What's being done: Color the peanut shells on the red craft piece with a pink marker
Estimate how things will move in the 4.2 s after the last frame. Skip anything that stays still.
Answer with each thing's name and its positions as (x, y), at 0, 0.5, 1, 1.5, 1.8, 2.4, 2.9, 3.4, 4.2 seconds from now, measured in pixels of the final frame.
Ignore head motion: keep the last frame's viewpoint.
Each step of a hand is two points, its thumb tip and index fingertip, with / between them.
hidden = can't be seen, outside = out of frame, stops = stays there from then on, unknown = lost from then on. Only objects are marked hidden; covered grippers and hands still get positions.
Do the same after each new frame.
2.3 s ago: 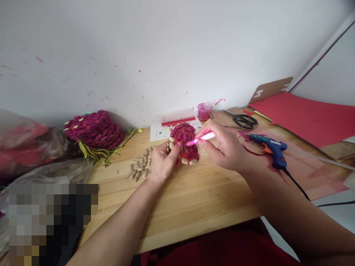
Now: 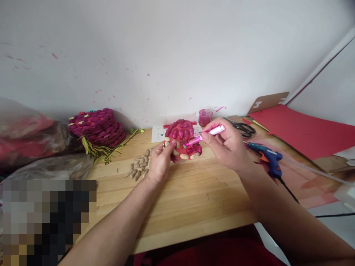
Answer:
pink and white marker: (206, 135) (208, 135) (210, 132) (207, 136) (207, 135) (208, 136) (200, 141) (199, 143) (196, 148)
right hand: (203, 133)/(205, 133) (205, 131)/(209, 133) (205, 129)/(209, 131) (203, 133)/(209, 135) (203, 132)/(208, 133) (204, 131)/(208, 132) (195, 141)/(199, 142) (195, 143)/(198, 145) (191, 149)/(194, 152)

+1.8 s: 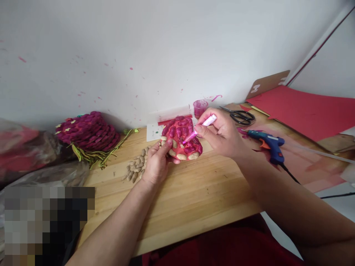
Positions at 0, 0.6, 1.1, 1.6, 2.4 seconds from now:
red craft piece with peanut shells: (181, 137) (182, 138) (177, 139) (175, 139) (173, 138)
pink and white marker: (200, 129) (200, 129) (192, 136) (191, 138) (189, 144)
right hand: (194, 126)/(200, 127) (196, 125)/(200, 125) (187, 137)/(191, 138) (187, 140)/(190, 141) (183, 146)/(186, 149)

